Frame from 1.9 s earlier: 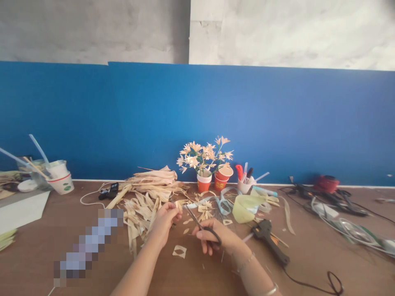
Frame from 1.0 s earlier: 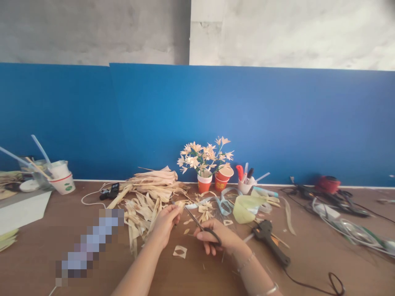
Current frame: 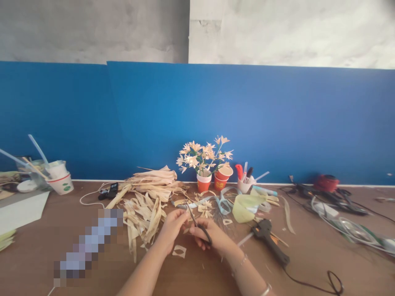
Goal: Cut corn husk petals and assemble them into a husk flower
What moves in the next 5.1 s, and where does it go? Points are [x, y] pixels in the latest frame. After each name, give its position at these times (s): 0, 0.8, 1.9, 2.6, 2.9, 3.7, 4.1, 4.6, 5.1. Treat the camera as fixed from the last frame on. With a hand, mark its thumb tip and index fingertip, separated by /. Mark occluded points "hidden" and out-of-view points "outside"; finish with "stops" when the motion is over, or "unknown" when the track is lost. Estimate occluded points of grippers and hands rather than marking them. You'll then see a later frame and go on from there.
black-handled scissors: [197, 225] [197, 226] [207, 220] [208, 229] [211, 230] [215, 218] [211, 215] [208, 215] [209, 211]
small corn husk scrap: [187, 213] [186, 213] [188, 215] [177, 207] [178, 209] hidden hidden hidden hidden
large dried corn husk: hidden hidden hidden hidden hidden hidden [155, 214] [154, 206] [197, 206]
left hand: [191, 212]/[190, 219] [191, 216]/[190, 220] [187, 219]/[188, 215] [177, 208]/[177, 212] [178, 211]/[179, 214] [172, 208]/[174, 208] [156, 201]/[158, 204] [155, 209]/[152, 215] [197, 222]/[201, 220]
right hand: [188, 230]/[191, 233] [188, 230]/[192, 233] [199, 225]/[204, 230] [199, 224]/[200, 236] [202, 222]/[202, 236] [207, 213]/[207, 221] [204, 215]/[204, 222] [200, 216]/[201, 223] [196, 211]/[200, 207]

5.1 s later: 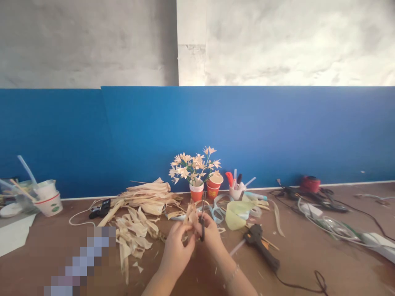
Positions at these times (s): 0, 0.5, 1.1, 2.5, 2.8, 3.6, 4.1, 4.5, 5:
black-handled scissors: [202, 220] [197, 224] [197, 224] [201, 219] [186, 240] [176, 248] [175, 244] [174, 245] [194, 226]
large dried corn husk: [190, 216] [184, 230] [177, 229] [175, 226] [152, 224] [156, 228] [154, 230] [149, 232] [164, 216]
left hand: [191, 233]/[194, 231] [189, 228]/[189, 223] [187, 227]/[185, 229] [179, 220]/[176, 235] [157, 215]/[165, 226] [167, 218]/[174, 238] [163, 222]/[172, 235] [159, 223]/[166, 230] [170, 219]/[168, 219]
right hand: [189, 221]/[193, 218] [188, 233]/[189, 223] [187, 232]/[189, 223] [190, 221]/[192, 218] [178, 246]/[180, 247] [168, 256]/[171, 254] [167, 250]/[170, 256] [165, 247]/[170, 259] [180, 232]/[184, 228]

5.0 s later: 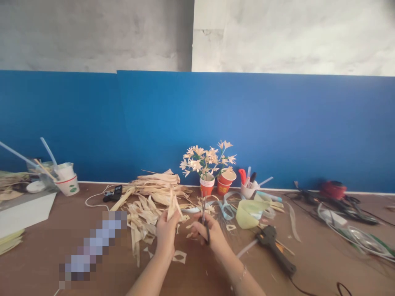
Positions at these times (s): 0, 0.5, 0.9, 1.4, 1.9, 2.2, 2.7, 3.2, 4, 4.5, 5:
black-handled scissors: [204, 220] [206, 218] [202, 221] [190, 236] [191, 234] [192, 233] [194, 232] [195, 232] [197, 234] stops
large dried corn husk: [173, 207] [187, 214] [179, 209] [175, 210] [174, 210] [174, 210] [176, 207] [177, 207] stops
left hand: [180, 211]/[177, 211] [193, 216]/[193, 219] [185, 212]/[183, 216] [180, 211]/[179, 215] [180, 211]/[179, 214] [181, 211]/[179, 214] [183, 211]/[181, 214] [184, 215]/[183, 217] [185, 216]/[180, 219] [184, 218]/[179, 219] [182, 212]/[178, 216]
right hand: [190, 225]/[193, 221] [193, 223]/[198, 216] [192, 223]/[193, 223] [181, 239]/[184, 243] [181, 237]/[184, 240] [182, 235]/[186, 242] [185, 234]/[187, 241] [185, 236]/[190, 242] [189, 242]/[191, 246] stops

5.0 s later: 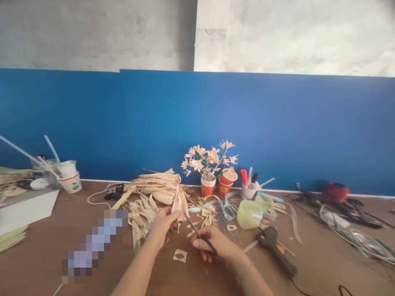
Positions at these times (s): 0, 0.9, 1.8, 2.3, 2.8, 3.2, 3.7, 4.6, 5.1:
left hand: [183, 212]/[179, 215] [185, 212]/[183, 213] stops
right hand: [192, 243]/[192, 247] [186, 239]/[189, 244] [184, 234]/[187, 239] [186, 233]/[190, 239] [189, 234]/[193, 242] [190, 237]/[192, 243] [194, 241]/[197, 247] [190, 242]/[192, 247] [190, 242]/[193, 247]

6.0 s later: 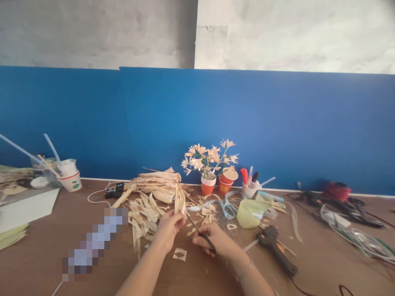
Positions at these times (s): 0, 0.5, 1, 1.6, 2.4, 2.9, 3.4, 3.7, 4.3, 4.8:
black-handled scissors: [199, 234] [200, 236] [200, 240] [200, 242] [200, 239] [198, 239] [198, 239] [206, 240] stops
large dried corn husk: [180, 201] [177, 205] [175, 213] [176, 215] [175, 218] [175, 218] [175, 218] [173, 212] [177, 214] [181, 218]
left hand: [186, 213]/[183, 213] [182, 211]/[180, 203] [181, 208]/[178, 205] [182, 210]/[178, 208] [180, 209]/[175, 206] [178, 209]/[174, 209] [178, 209]/[175, 208] [177, 207]/[173, 206] [185, 215]/[182, 213] [188, 219]/[186, 214]
right hand: [190, 241]/[195, 245] [191, 245]/[195, 249] [193, 252]/[197, 255] [192, 255]/[196, 257] [190, 249]/[195, 251] [188, 249]/[194, 251] [188, 249]/[194, 252] [201, 252]/[201, 255] [203, 254]/[204, 257] [202, 256]/[204, 258]

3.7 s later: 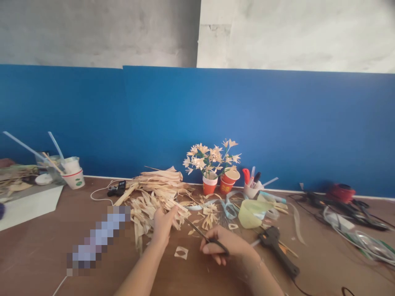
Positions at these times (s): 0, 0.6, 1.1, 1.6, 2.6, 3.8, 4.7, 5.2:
black-handled scissors: [207, 239] [208, 240] [207, 241] [207, 242] [205, 250] [183, 274] stops
large dried corn husk: [175, 210] [179, 213] [182, 217] [183, 218] [162, 202] hidden hidden hidden
small cut corn husk strip: hidden hidden hidden hidden [184, 216] [193, 224] [197, 223] [197, 223]
left hand: [178, 206]/[174, 205] [186, 214]/[183, 212] [190, 218]/[187, 213] [191, 218]/[187, 214] [165, 204]/[155, 193] [187, 231]/[191, 235] [192, 224]/[194, 229] [192, 220]/[194, 225]
right hand: [202, 251]/[202, 254] [204, 253]/[205, 256] [204, 254]/[205, 257] [203, 253]/[204, 256] [197, 262]/[205, 262] [197, 239]/[192, 236] [201, 226]/[200, 230] [200, 222]/[197, 223]

